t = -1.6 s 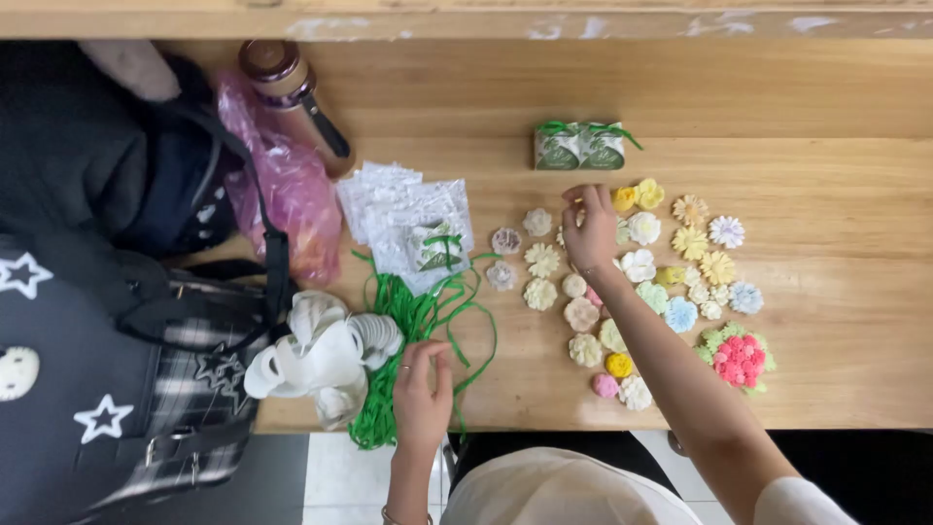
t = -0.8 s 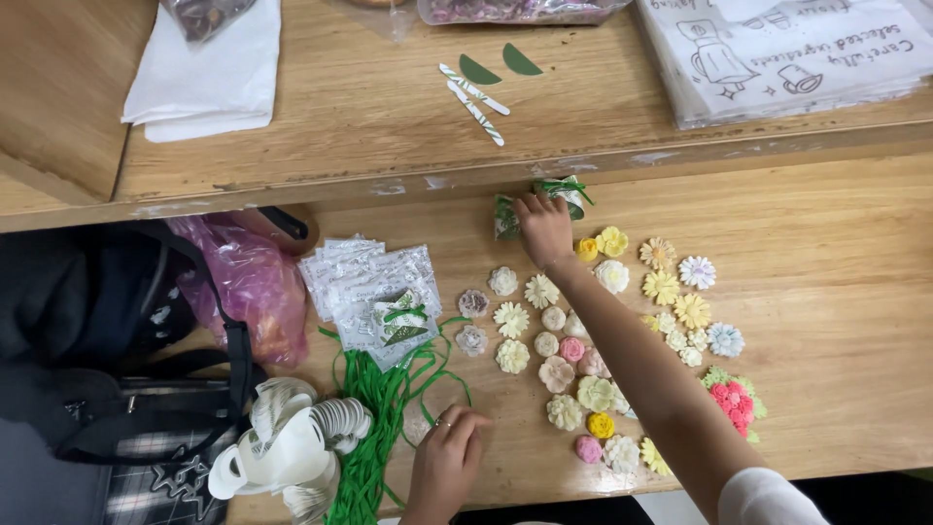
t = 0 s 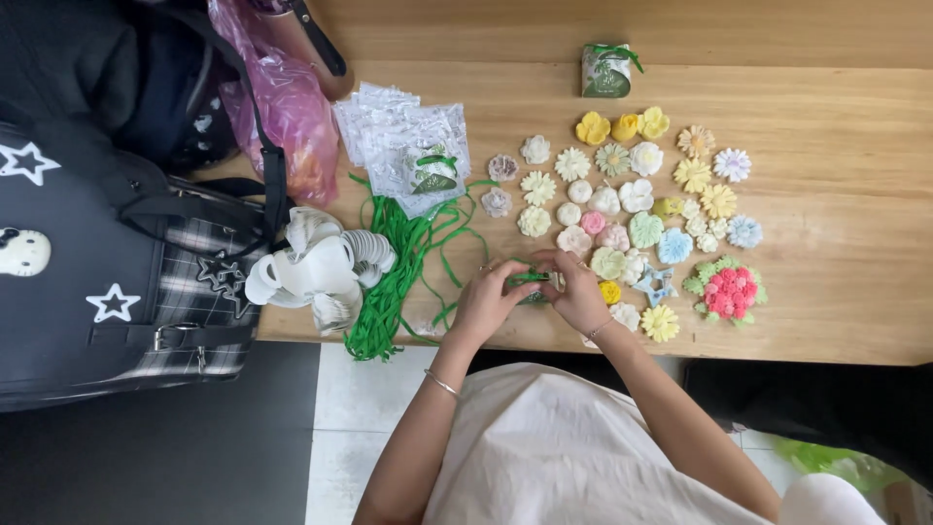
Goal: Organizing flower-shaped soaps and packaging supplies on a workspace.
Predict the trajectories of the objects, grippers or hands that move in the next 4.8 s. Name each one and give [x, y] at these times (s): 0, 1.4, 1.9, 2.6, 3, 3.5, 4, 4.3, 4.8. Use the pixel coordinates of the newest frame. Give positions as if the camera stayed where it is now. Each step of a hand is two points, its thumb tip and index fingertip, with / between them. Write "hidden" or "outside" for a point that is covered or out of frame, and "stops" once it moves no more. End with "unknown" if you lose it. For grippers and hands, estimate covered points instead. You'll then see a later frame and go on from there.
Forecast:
green and white folding gift box: [534, 284] [530, 291] [533, 300] [537, 294] [494, 305] [494, 305] [494, 305] [514, 303] [522, 299]
green ribbon: [531, 276] [539, 270] [537, 283] [597, 264] [551, 305] [458, 293] [441, 317] stops
left hand: [532, 282]/[523, 263] [533, 311]/[523, 260] [549, 303]/[519, 282] [549, 311]/[513, 280] [561, 323]/[533, 258] [424, 323]/[421, 333] [458, 319]/[436, 293] [519, 293]/[511, 290] [518, 296]/[510, 295]
right hand: [538, 286]/[537, 256] [550, 257]/[547, 258] [532, 282]/[539, 274] [655, 228]/[646, 234] [536, 319]/[529, 311] [511, 249]/[508, 248] [507, 245]/[503, 234] [563, 285]/[556, 279] [539, 282]/[543, 291]

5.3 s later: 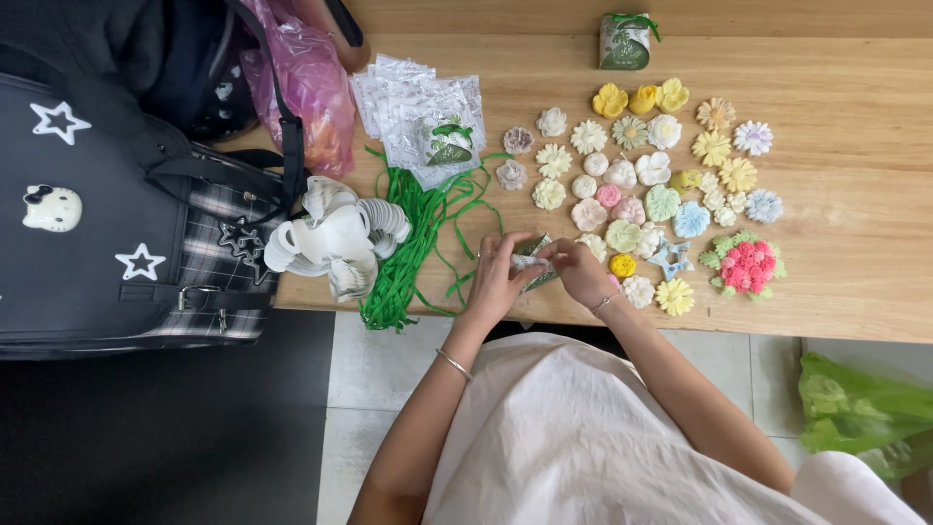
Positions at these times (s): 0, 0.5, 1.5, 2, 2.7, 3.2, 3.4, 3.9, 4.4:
green and white folding gift box: [532, 262] [524, 271] [548, 266] [544, 267] [563, 257] stops
clear sachet with white lace print: hidden hidden [536, 271] [532, 263] [559, 253] [562, 249] [572, 235] [541, 270] [534, 246]
round white soap with dried petals: hidden hidden hidden hidden [559, 255] [565, 252] [572, 236] [533, 270] [535, 249]
left hand: [544, 269]/[524, 236] [514, 287]/[514, 270] [528, 301]/[520, 232] [528, 298]/[514, 227] [552, 263]/[547, 235] [527, 243]/[515, 239] [477, 207]/[513, 211] [543, 285]/[540, 218] [520, 236]/[494, 205]
right hand: [553, 259]/[546, 258] [527, 274]/[542, 243] [592, 259]/[589, 249] [540, 254]/[547, 245] [577, 235]/[563, 229] [593, 233]/[589, 228] [595, 232]/[591, 225] [575, 250]/[562, 243] [620, 231]/[602, 240]

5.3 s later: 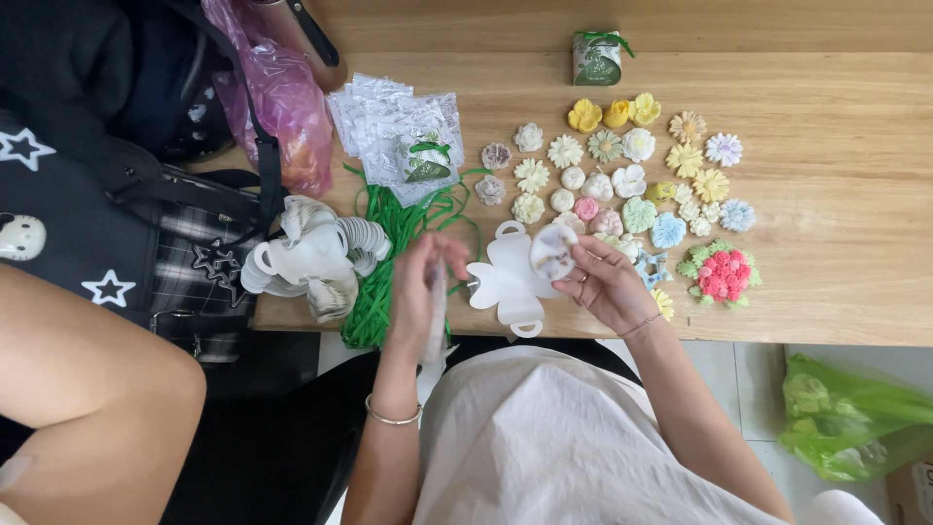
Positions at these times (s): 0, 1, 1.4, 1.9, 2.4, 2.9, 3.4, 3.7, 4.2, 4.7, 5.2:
clear sachet with white lace print: [436, 309] [503, 342] [501, 337] [489, 354] [479, 360] [497, 359] [489, 346] [479, 316] [479, 291] [464, 212] [461, 232]
round white soap with dried petals: [554, 251] [526, 270] [536, 256] [542, 279] [553, 280] [568, 276] [545, 267] [568, 177] [551, 88] [544, 94] [539, 94]
left hand: [426, 240]/[461, 253] [531, 287]/[532, 235] [542, 286]/[526, 232] [515, 263]/[545, 279] [519, 264]/[550, 290] [524, 274]/[560, 293] [531, 274]/[534, 280] [501, 237]/[513, 240] [471, 257]/[464, 247] [451, 222]/[431, 193] [455, 215]/[384, 147]
right hand: [587, 248]/[573, 237] [545, 276]/[550, 275] [602, 234]/[577, 233] [574, 257]/[542, 265] [588, 265]/[545, 263] [563, 285]/[552, 255] [539, 303]/[544, 226] [556, 209]/[572, 160] [546, 107]/[562, 66] [542, 105]/[547, 69] [475, 213]/[476, 217]

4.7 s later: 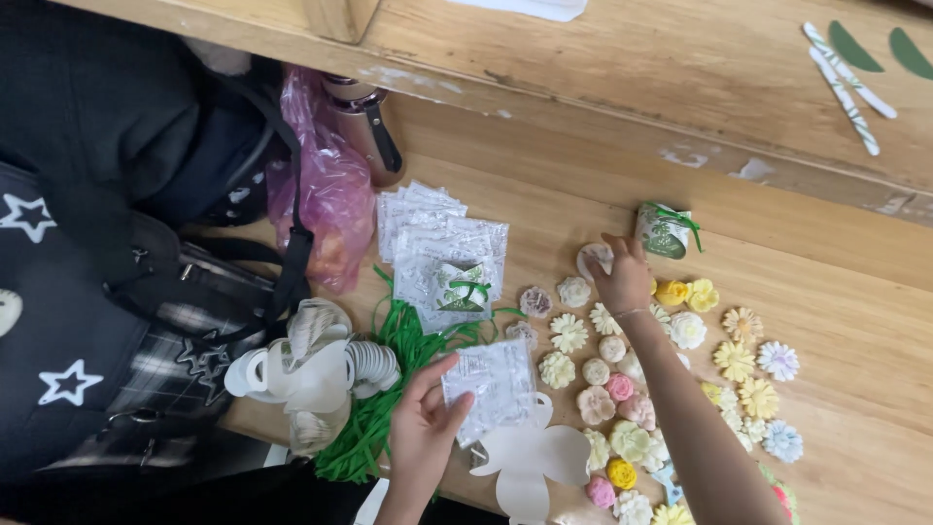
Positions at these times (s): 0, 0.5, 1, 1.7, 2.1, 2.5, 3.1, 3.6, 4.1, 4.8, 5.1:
green and white folding gift box: [528, 458] [528, 458] [528, 458] [528, 458] [528, 458] [530, 469] [478, 449] [319, 409] [322, 397] [314, 383] [314, 383]
green and white gift box with bow: [461, 287] [461, 287] [461, 287] [481, 273] [451, 282] [462, 294] stops
green ribbon tied in a bow: [468, 286] [468, 286] [468, 286] [495, 263] [460, 279] [470, 293] stops
clear sachet with white lace print: [488, 388] [484, 430] [475, 419] [411, 299] [438, 313] [438, 313] hidden hidden hidden hidden hidden
left hand: [472, 400]/[459, 358] [485, 435]/[430, 358] [427, 403]/[432, 402] [371, 327]/[369, 275] [422, 321]/[403, 276] [504, 484]/[498, 423] [423, 517]/[402, 472] [344, 473]/[308, 452] [332, 471]/[310, 452] [346, 475]/[307, 467] [481, 444]/[489, 433]
right hand: [590, 271]/[604, 239] [501, 399]/[500, 400] [491, 373]/[487, 372] [499, 273]/[503, 260] [463, 290]/[458, 280] [506, 314]/[519, 270] [499, 434]/[504, 401] [333, 374]/[343, 352] [349, 357]/[345, 345] [524, 357]/[521, 340] [662, 364]/[655, 357]

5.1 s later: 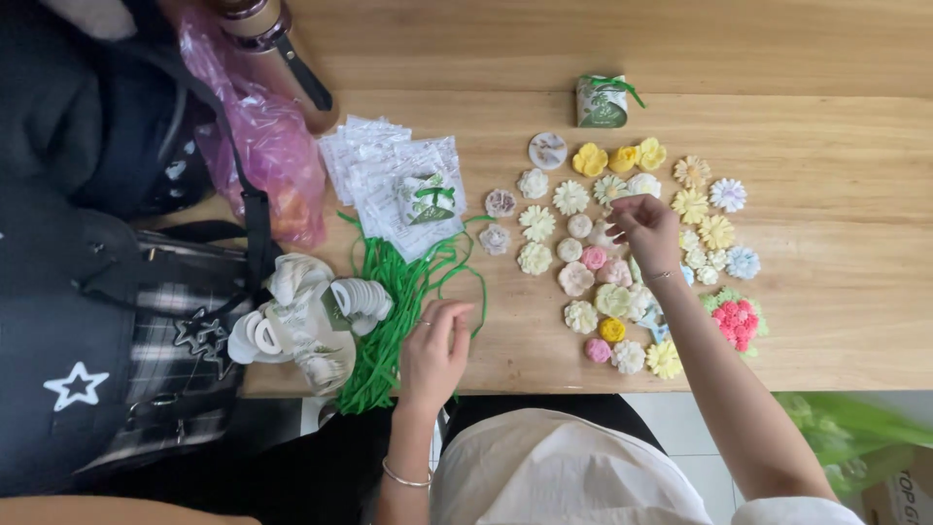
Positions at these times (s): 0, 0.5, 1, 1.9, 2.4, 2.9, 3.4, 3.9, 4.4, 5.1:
green and white folding gift box: [602, 102] [594, 85] [555, 191] [509, 338] [520, 339] [511, 331] [513, 326] [512, 326] [483, 331] [483, 331]
green ribbon: [614, 85] [600, 67] [563, 178] [518, 332] [521, 287] [507, 315] [510, 304] [539, 311] [495, 364] [428, 311]
left hand: [462, 319]/[465, 306] [514, 313]/[518, 303] [512, 300]/[513, 279] [475, 328]/[468, 294] [528, 355]/[496, 303] [533, 346]/[508, 314] [525, 343]/[508, 310] [521, 346]/[505, 300] [492, 364]/[497, 355] [401, 343]/[381, 322]
right hand: [619, 214]/[613, 210] [605, 81]/[617, 48] [566, 210]/[574, 189] [531, 353]/[520, 331] [539, 283]/[546, 271] [510, 321]/[524, 306] [530, 315]/[531, 302] [571, 285]/[563, 294] [495, 348]/[497, 346] [431, 247]/[434, 234]

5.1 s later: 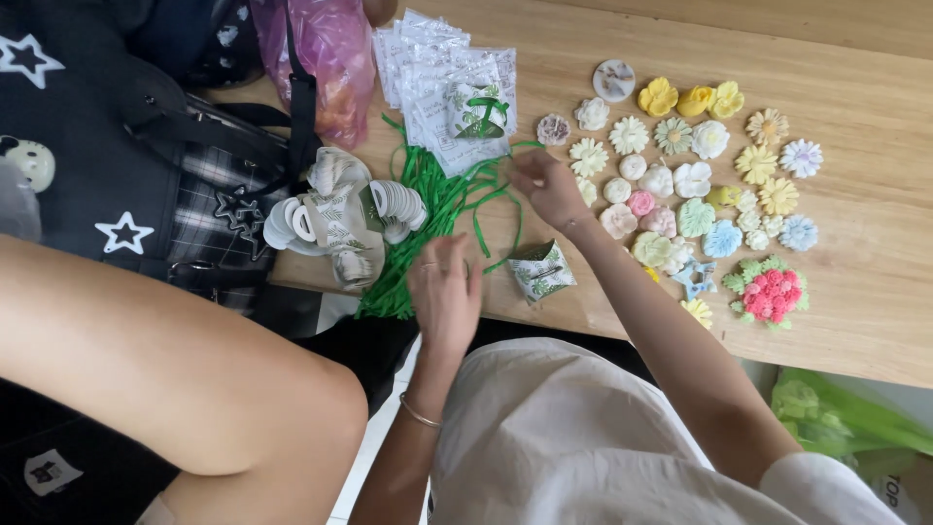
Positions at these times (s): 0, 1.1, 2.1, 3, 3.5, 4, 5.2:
green and white folding gift box: [541, 271] [562, 278] [563, 273] [566, 287] [597, 306] [603, 301] [603, 301]
clear sachet with pale yellow soap: hidden hidden hidden [560, 274] [594, 262] [609, 261] [614, 235]
left hand: [480, 261]/[464, 237] [562, 275]/[553, 265] [562, 282]/[562, 260] [544, 304]/[542, 240] [584, 266]/[556, 212] [584, 222]/[583, 228] [535, 202]/[547, 199]
right hand: [514, 176]/[518, 163] [565, 260]/[566, 265] [570, 271]/[579, 258] [567, 267]/[590, 259] [607, 255]/[607, 242] [622, 254]/[607, 242] [653, 243]/[656, 230]

